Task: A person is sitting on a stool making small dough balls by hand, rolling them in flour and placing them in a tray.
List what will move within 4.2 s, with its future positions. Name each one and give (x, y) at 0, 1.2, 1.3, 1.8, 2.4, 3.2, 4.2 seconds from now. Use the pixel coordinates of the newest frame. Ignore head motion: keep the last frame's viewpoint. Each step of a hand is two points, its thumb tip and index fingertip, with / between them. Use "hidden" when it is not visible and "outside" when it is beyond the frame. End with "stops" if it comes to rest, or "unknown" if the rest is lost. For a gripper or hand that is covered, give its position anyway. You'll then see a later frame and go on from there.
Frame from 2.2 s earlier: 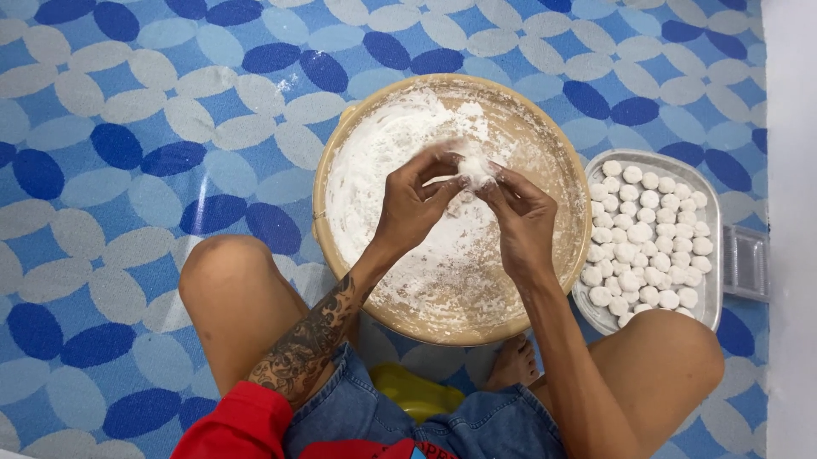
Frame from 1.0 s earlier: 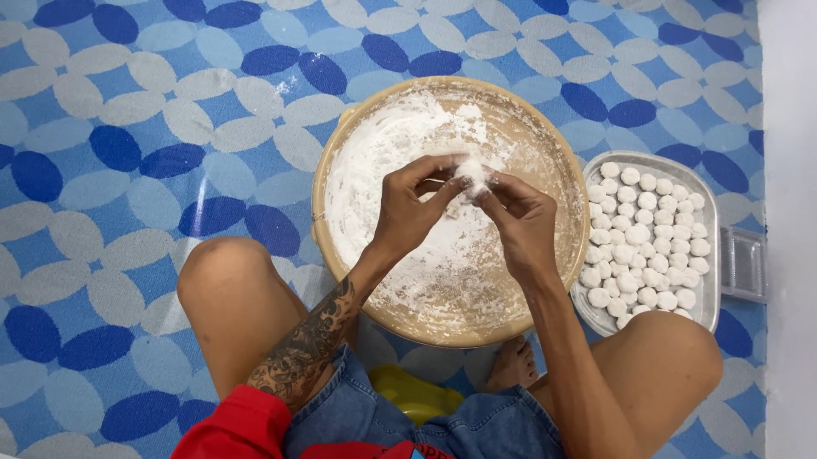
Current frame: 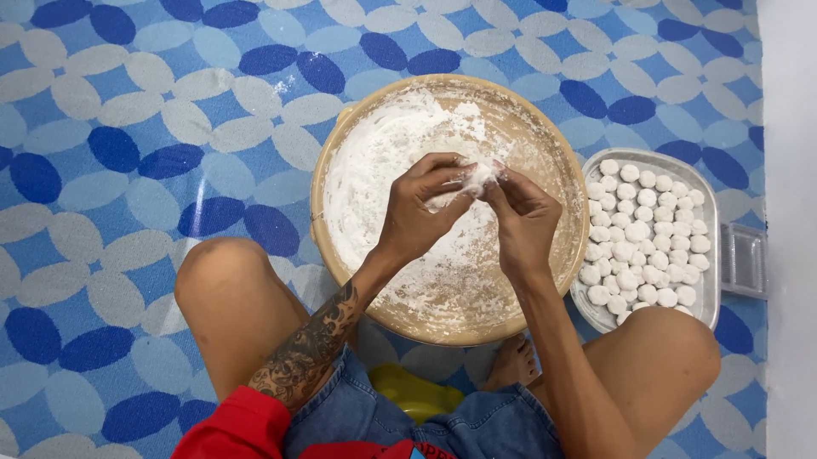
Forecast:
left hand: (477, 193)/(476, 166) (468, 187)/(466, 165) (471, 189)/(468, 169) (470, 182)/(468, 168) (472, 187)/(473, 166) (474, 188)/(476, 166) (465, 178)/(467, 147)

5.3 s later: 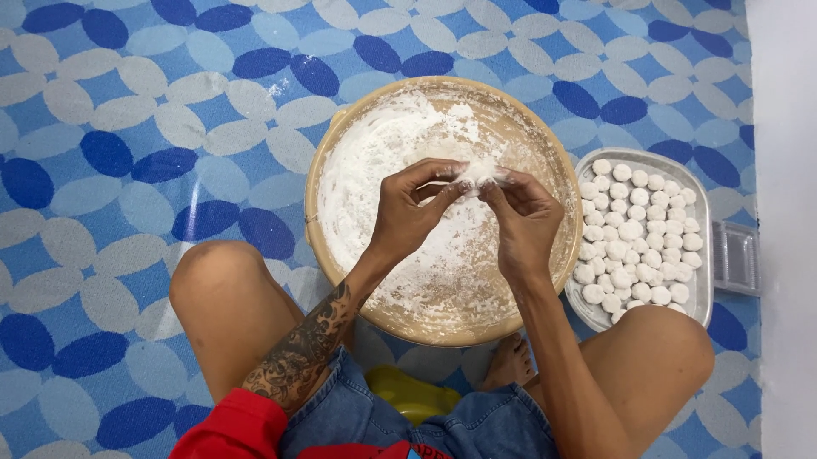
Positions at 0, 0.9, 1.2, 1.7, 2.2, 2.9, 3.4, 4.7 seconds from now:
small white dough ball: (480, 173) (481, 178) (476, 175) (460, 166) (467, 171) (458, 168) (458, 170) (494, 191)
left hand: (466, 183)/(469, 167) (461, 185)/(465, 170) (456, 182)/(465, 166) (442, 167)/(451, 143) (450, 180)/(455, 158) (440, 175)/(444, 149) (442, 176)/(445, 152) (487, 200)/(489, 180)
right hand: (483, 182)/(493, 170) (485, 184)/(498, 167) (477, 185)/(489, 168) (525, 167)/(499, 176) (478, 189)/(485, 170) (471, 207)/(514, 161) (489, 185)/(487, 193) (491, 206)/(508, 182)

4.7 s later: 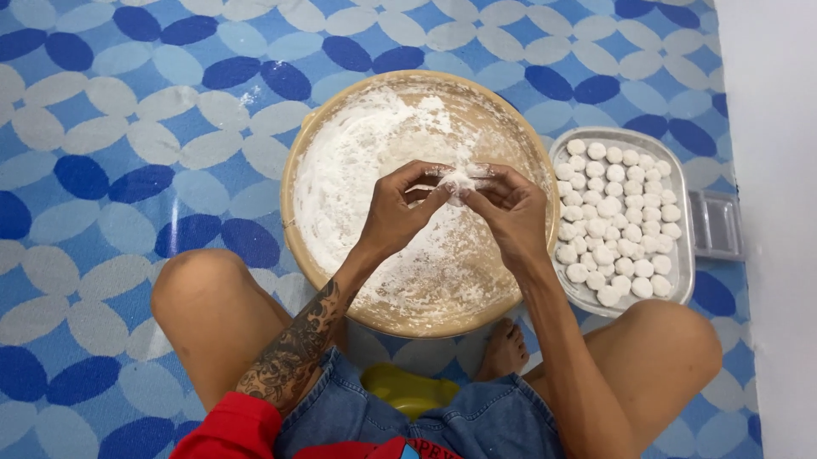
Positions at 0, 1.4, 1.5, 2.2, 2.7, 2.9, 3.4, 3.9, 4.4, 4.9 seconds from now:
small white dough ball: (460, 180) (578, 265) (575, 269) (572, 276) stops
small white dough ball: hidden hidden hidden hidden hidden hidden (448, 163) (452, 169) (497, 175) (422, 196)
left hand: (453, 189)/(453, 169) (567, 259)/(575, 249) (570, 260)/(578, 250) (408, 192)/(414, 169) (419, 187)/(425, 151) (424, 185)/(426, 148) (430, 180)/(432, 154) (430, 178)/(432, 158) (438, 181)/(433, 155) (414, 197)/(424, 182)
right hand: (458, 195)/(473, 170) (569, 275)/(580, 265) (570, 276)/(582, 266) (482, 200)/(485, 186) (440, 164)/(450, 155) (440, 165)/(457, 156) (439, 163)/(455, 150) (460, 176)/(467, 166) (511, 182)/(511, 174) (417, 211)/(427, 192)

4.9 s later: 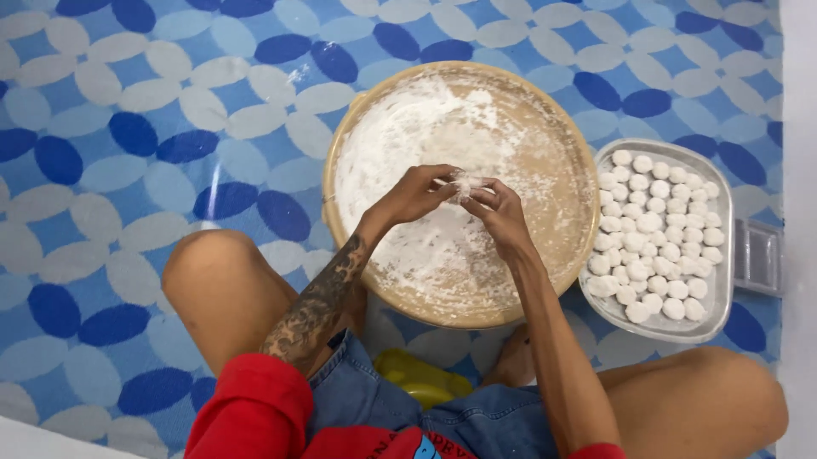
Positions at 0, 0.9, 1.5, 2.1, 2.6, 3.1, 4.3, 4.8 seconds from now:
small white dough ball: (466, 186) (388, 169) (390, 186) (401, 223) (399, 208) (398, 212) (415, 207) (424, 192)
round tan basin of flour: (461, 194) (464, 196) (481, 186) (491, 180) stops
left hand: (459, 185)/(469, 172) (335, 179)/(336, 161) (354, 208)/(324, 171) (374, 204)/(357, 175) (375, 203)/(362, 179) (367, 188)/(347, 164) (378, 196)/(355, 170) (384, 200)/(366, 174)
right hand: (459, 200)/(470, 183) (373, 179)/(383, 160) (389, 195)/(387, 176) (402, 242)/(397, 218) (397, 218)/(396, 207) (398, 224)/(395, 202) (410, 215)/(406, 206) (419, 203)/(421, 192)

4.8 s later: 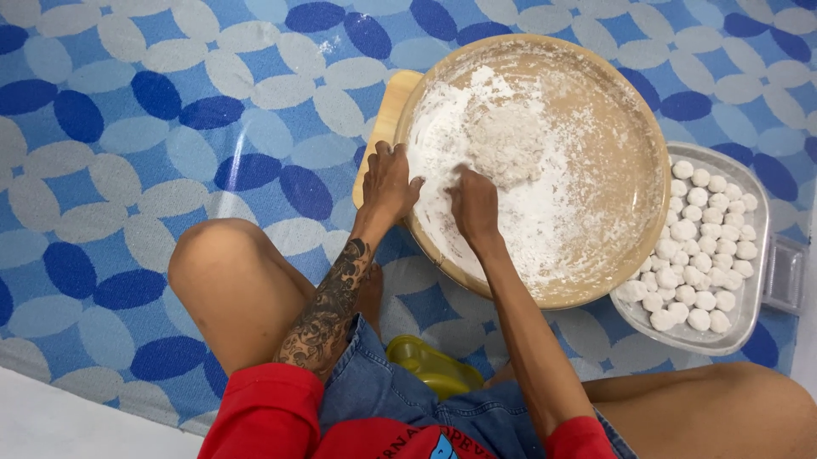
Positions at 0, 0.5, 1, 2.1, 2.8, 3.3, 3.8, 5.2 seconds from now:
small white dough ball: (457, 177) (460, 178) (457, 185) (480, 173) (475, 183) (480, 186) (483, 190) (548, 176)
round tan basin of flour: (531, 172) (531, 171) (532, 172) (532, 171) (531, 169) (532, 170) (532, 170) (550, 167)
left hand: (419, 182)/(402, 154) (422, 179)/(408, 151) (426, 180)/(416, 152) (429, 179)/(420, 155) (431, 181)/(422, 156) (431, 183)/(423, 159) (437, 182)/(432, 159) (535, 183)/(544, 161)
right hand: (451, 188)/(454, 178) (449, 190)/(457, 179) (454, 193)/(454, 179) (478, 184)/(477, 179) (472, 193)/(468, 188) (480, 194)/(475, 188) (476, 193)/(473, 183) (554, 185)/(559, 175)

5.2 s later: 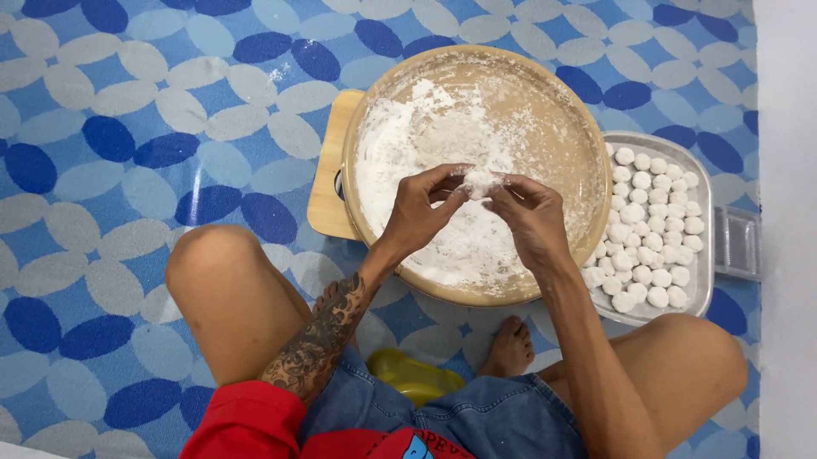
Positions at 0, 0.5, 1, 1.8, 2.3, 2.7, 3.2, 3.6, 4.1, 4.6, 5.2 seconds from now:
small white dough ball: (480, 182) (483, 183) (481, 179) (484, 184) (485, 174) (486, 180) (489, 175) (494, 173) (486, 173) (486, 170) (494, 171)
left hand: (467, 191)/(473, 168) (475, 186)/(484, 168) (472, 181)/(476, 162) (475, 191)/(483, 167) (477, 183)/(479, 166) (474, 180)/(478, 165) (477, 180)/(480, 165) (479, 184)/(481, 165) (475, 179)/(478, 160) (474, 175)/(479, 157) (479, 182)/(480, 160)
right hand: (488, 189)/(492, 179) (485, 202)/(489, 175) (484, 190)/(488, 174) (489, 197)/(501, 156) (485, 188)/(490, 170) (486, 186)/(495, 170) (491, 182)/(501, 171) (492, 183)/(507, 166) (490, 181)/(498, 169) (485, 183)/(495, 166) (495, 178)/(509, 164)

